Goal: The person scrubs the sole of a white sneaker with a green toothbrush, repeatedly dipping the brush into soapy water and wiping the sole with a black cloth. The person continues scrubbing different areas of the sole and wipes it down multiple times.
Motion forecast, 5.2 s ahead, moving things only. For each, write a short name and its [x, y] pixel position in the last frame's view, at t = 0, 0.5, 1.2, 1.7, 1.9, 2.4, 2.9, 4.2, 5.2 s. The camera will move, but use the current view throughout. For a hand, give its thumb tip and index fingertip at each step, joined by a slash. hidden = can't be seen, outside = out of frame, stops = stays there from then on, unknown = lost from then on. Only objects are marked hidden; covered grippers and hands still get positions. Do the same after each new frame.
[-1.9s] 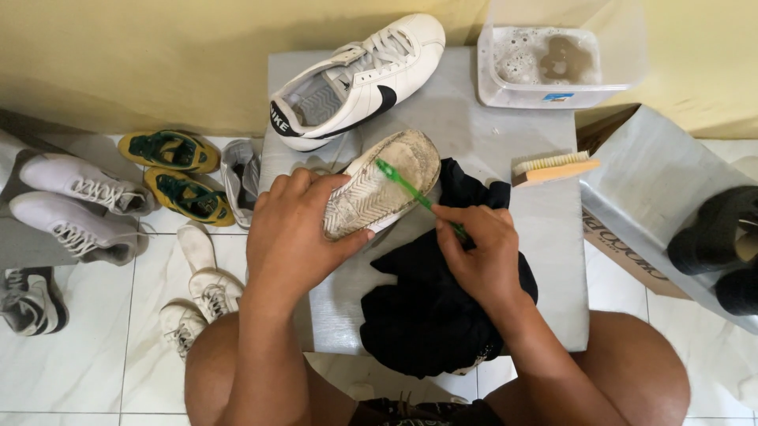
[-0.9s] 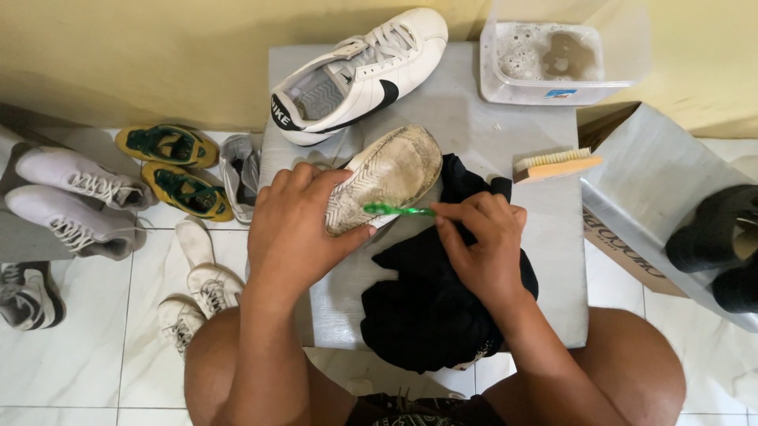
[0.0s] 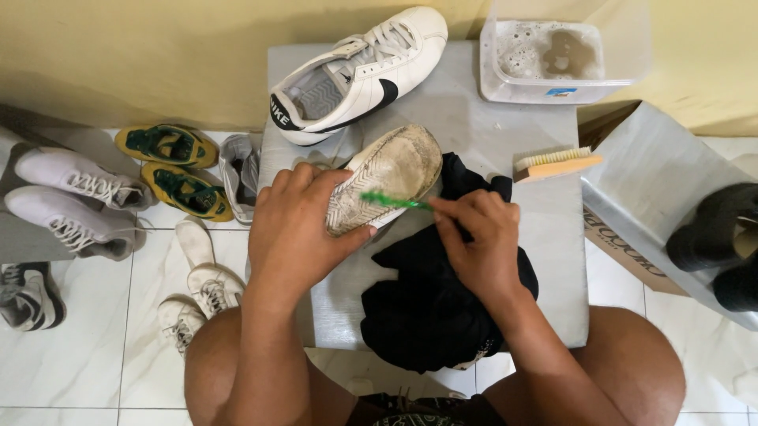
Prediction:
right hand: [437, 212]/[431, 206] [450, 205]/[439, 192] [438, 216]/[425, 214] [440, 216]/[425, 213] [450, 207]/[435, 201] [453, 206]/[438, 198] [451, 206]/[437, 199] [440, 213]/[427, 211] [441, 211]/[430, 208]

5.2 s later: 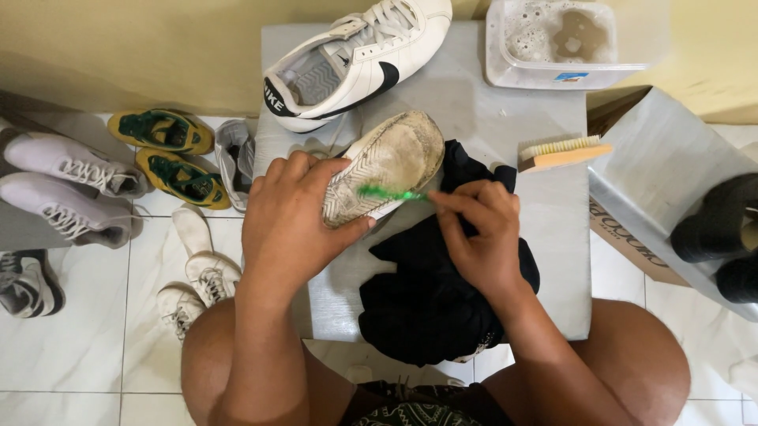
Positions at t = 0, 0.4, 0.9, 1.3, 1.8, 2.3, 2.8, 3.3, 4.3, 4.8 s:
green toothbrush: [411, 196] [404, 208] [404, 209] [409, 200] [406, 204] [403, 205] [463, 162] [611, 31] [674, 84] [428, 200]
right hand: [443, 202]/[431, 198] [437, 208]/[422, 205] [435, 210]/[422, 207] [440, 205]/[428, 197] [438, 207]/[427, 202] [437, 208]/[422, 202] [494, 187]/[482, 166] [628, 30]/[625, 24] [694, 130]/[692, 91] [449, 206]/[449, 197]

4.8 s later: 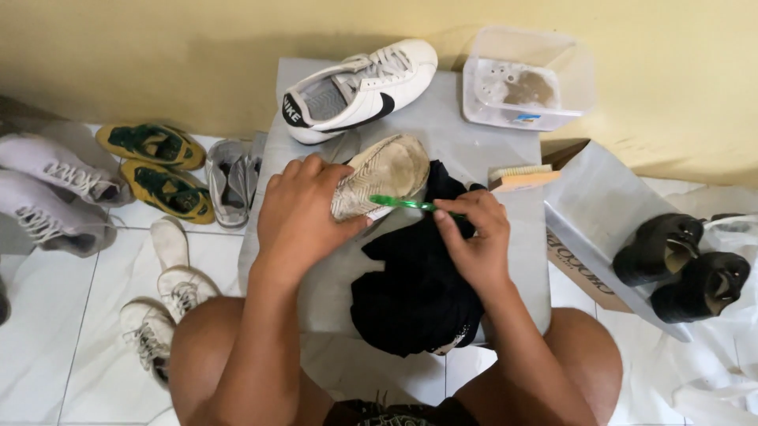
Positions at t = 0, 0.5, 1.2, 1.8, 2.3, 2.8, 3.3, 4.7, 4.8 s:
green toothbrush: [418, 205] [402, 209] [401, 198] [405, 197] [408, 203] [402, 210] [399, 212] [400, 210] [413, 193]
right hand: [436, 210]/[436, 202] [422, 210]/[420, 206] [427, 203]/[418, 200] [432, 205]/[422, 200] [433, 206]/[424, 201] [427, 210]/[419, 209] [424, 211]/[417, 210] [421, 213]/[418, 210] [434, 201]/[429, 193]

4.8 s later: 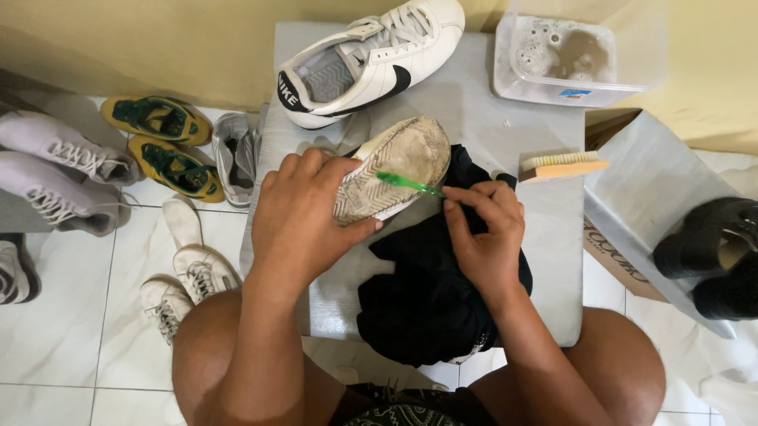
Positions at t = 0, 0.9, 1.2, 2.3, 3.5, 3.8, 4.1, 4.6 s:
green toothbrush: [428, 189] [428, 183] [428, 186] [421, 185] [423, 179] [437, 165] [418, 183] [425, 177]
right hand: [452, 199]/[446, 191] [462, 197]/[447, 188] [454, 198]/[443, 193] [458, 200]/[438, 188] [452, 205]/[441, 183] [454, 200]/[448, 174] [447, 206]/[434, 185] [451, 204]/[443, 181]

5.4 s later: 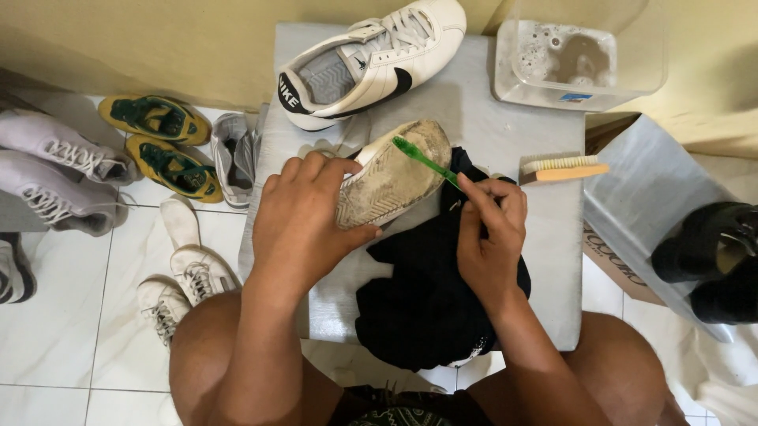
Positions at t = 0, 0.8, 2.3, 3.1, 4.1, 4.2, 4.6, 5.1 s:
green toothbrush: [441, 169] [627, 95] [408, 218] [416, 223] [424, 223] [414, 232] [424, 233] [412, 243]
white sneaker with dirty sole: [378, 182] [390, 202] [354, 205] stops
left hand: [372, 237]/[354, 172] [386, 247]/[365, 190] [357, 240]/[334, 182] [358, 244]/[337, 186] stops
right hand: [473, 199]/[461, 172] [635, 131]/[644, 117] [429, 253]/[420, 227] [431, 254]/[426, 236] [435, 242]/[429, 235] [422, 251]/[422, 246] [429, 251]/[433, 249] [421, 256]/[422, 255]

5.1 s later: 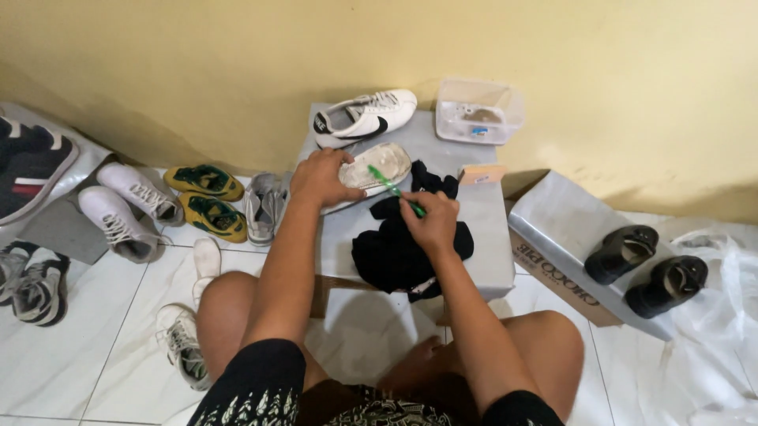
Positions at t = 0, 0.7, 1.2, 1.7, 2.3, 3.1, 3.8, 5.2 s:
green toothbrush: [397, 192] [398, 184] [405, 178] [449, 128] [477, 112] [420, 147] [387, 169] [502, 96]
white sneaker with dirty sole: [362, 174] [361, 170] [361, 167] [364, 160] stops
right hand: [403, 202]/[403, 199] [402, 197]/[404, 193] [410, 191]/[411, 188] [453, 145]/[457, 140] [481, 112]/[484, 116] [429, 163]/[425, 149] [401, 187]/[395, 178] [499, 111]/[505, 105]

